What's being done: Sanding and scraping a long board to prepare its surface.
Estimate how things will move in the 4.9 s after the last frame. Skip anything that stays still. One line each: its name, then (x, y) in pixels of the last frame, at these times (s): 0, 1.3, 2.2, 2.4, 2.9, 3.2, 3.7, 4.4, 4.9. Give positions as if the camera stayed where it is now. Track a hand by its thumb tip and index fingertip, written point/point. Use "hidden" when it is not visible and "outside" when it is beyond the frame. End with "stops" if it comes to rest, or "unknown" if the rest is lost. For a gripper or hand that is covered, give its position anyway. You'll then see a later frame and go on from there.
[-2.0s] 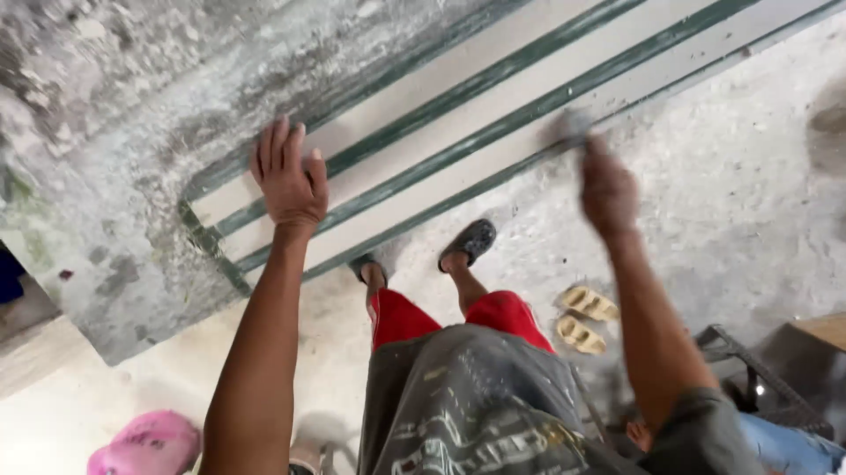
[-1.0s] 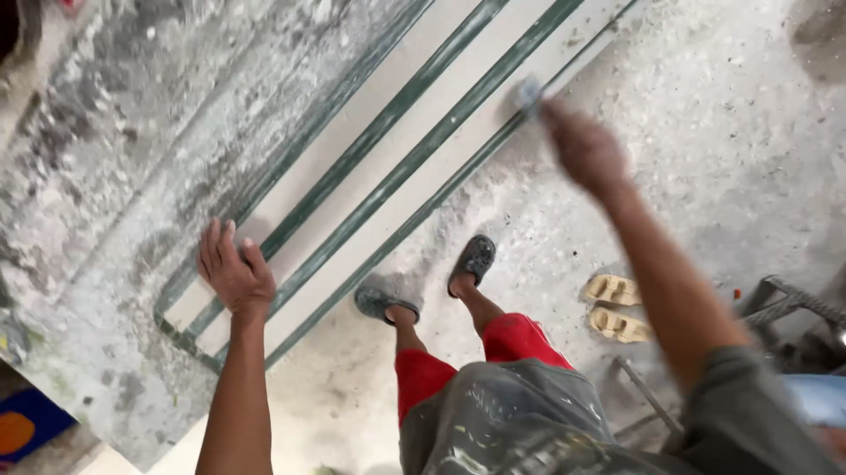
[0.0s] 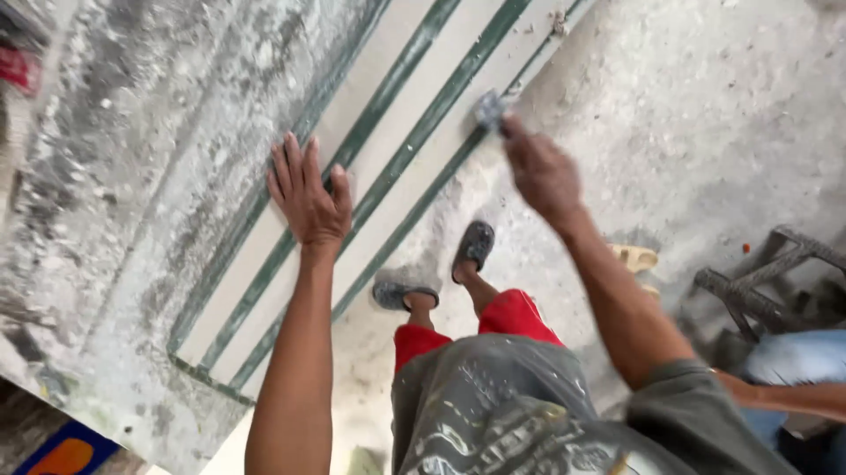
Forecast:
small metal scraper: (493, 112) (514, 109) (545, 70) outside outside (567, 59) outside (626, 25) outside
left hand: (341, 171)/(315, 144) (347, 172)/(319, 145) (419, 47)/(368, 19) outside outside outside outside outside outside
right hand: (499, 163)/(491, 141) (539, 123)/(535, 103) (585, 40)/(578, 88) outside outside (617, 47)/(593, 36) outside (625, 63)/(615, 31) outside

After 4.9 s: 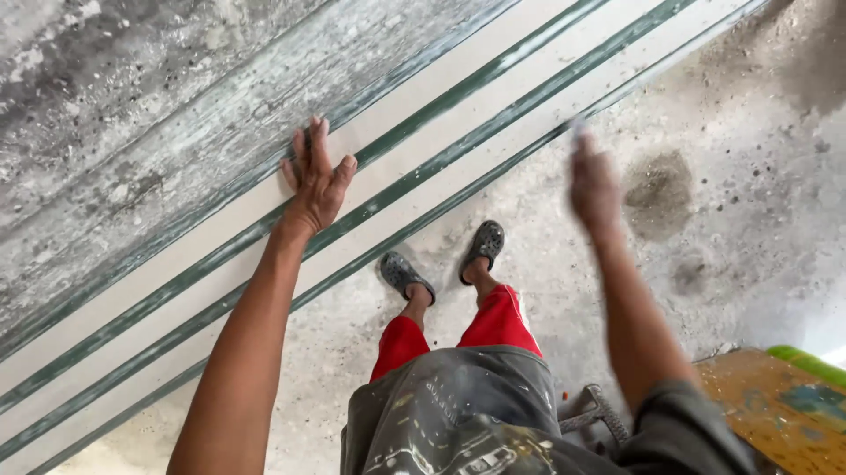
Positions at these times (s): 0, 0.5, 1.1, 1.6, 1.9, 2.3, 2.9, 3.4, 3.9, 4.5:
small metal scraper: (579, 128) (600, 94) (737, 14) outside (683, 44) (585, 130) (710, 35) outside outside outside
left hand: (349, 151)/(322, 117) (468, 90)/(430, 58) (499, 66)/(466, 40) (501, 65)/(465, 38) (506, 61)/(468, 37) (506, 65)/(467, 37) (483, 87)/(442, 48) (495, 51)/(446, 27) outside outside
right hand: (569, 160)/(569, 140) (612, 121)/(604, 104) (703, 63)/(707, 39) (760, 23)/outside (701, 73)/(685, 61) (614, 141)/(607, 110) (739, 45)/(738, 18) outside outside outside

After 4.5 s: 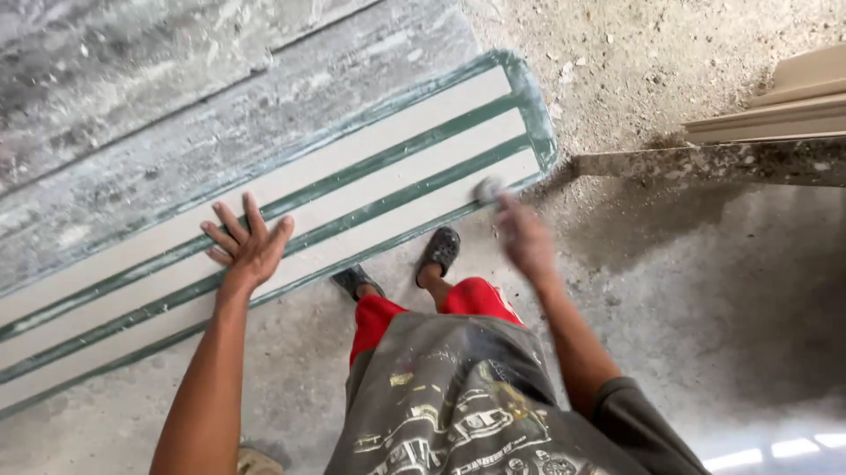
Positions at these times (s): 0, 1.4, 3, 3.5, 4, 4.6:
small metal scraper: (490, 193) (541, 153) (546, 104) (532, 67) (617, 195) (557, 166)
right hand: (499, 228)/(495, 215) (543, 215)/(544, 190) (556, 129)/(547, 112) (552, 72)/(543, 89) (604, 218)/(600, 215) (561, 193)/(560, 168)

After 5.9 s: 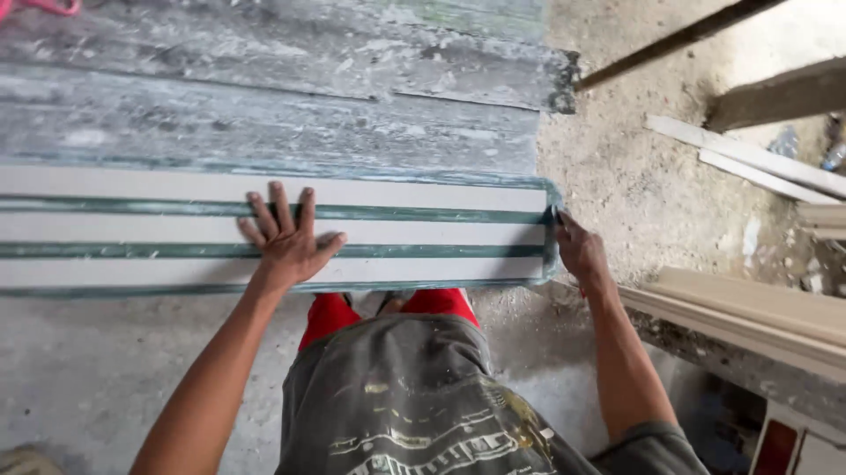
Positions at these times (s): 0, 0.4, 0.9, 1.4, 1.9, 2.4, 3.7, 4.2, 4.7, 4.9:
small metal scraper: (556, 215) (527, 197) (429, 183) (407, 186) (352, 209) (248, 217) (204, 231) outside outside (16, 235)
left hand: (346, 242)/(310, 196) (306, 236)/(251, 221) (325, 239)/(241, 225) (331, 242)/(249, 224) (324, 240)/(244, 225) (310, 249)/(234, 234) (230, 244)/(164, 279) (224, 250)/(165, 280) (229, 248)/(170, 278) (228, 248)/(172, 278)
right hand: (554, 236)/(554, 221) (529, 208)/(522, 191) (441, 192)/(435, 177) (412, 201)/(408, 182) (367, 222)/(358, 200) (264, 232)/(257, 213) (207, 249)/(210, 224) outside outside (15, 252)/(15, 226)

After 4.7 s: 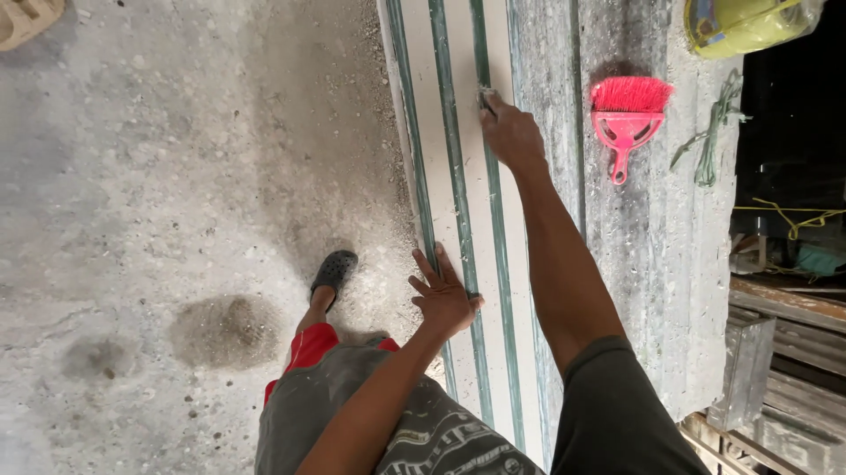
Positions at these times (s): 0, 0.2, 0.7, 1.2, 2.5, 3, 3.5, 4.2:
small metal scraper: (486, 100) (487, 164) (488, 157) (513, 394) (496, 444) (461, 225) (455, 192) (441, 54)
left hand: (480, 297)/(435, 246) (479, 295)/(435, 247) (479, 294)/(436, 245) (473, 288)/(430, 237) (395, 238)/(375, 203) (426, 216)/(432, 167) (407, 201)/(414, 145) (407, 31)/outside
right hand: (481, 117)/(485, 102) (480, 170)/(487, 153) (484, 176)/(486, 157) (509, 412)/(512, 391) (490, 465)/(496, 438) (460, 248)/(470, 228) (448, 203)/(459, 188) (433, 72)/(446, 60)

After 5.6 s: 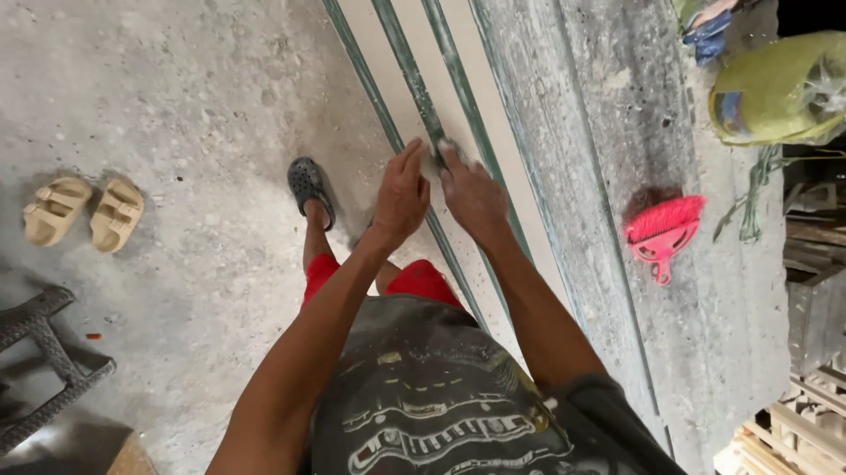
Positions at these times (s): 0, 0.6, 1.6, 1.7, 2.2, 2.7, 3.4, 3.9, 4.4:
small metal scraper: (446, 153) (542, 294) (533, 265) (520, 241) (498, 190) (485, 152) (500, 187) (482, 134) (457, 85)
left hand: (419, 178)/(423, 147) (482, 209)/(485, 170) (457, 136)/(445, 81) (461, 134)/(448, 81) (453, 136)/(443, 81) (451, 139)/(441, 84) (442, 148)/(442, 86) (443, 146)/(429, 72) (445, 147)/(426, 71)
right hand: (444, 177)/(449, 151) (538, 309)/(548, 288) (527, 274)/(535, 253) (521, 265)/(528, 245) (498, 211)/(505, 188) (486, 179)/(491, 155) (494, 200)/(499, 174) (475, 149)/(482, 129) (451, 98)/(457, 81)

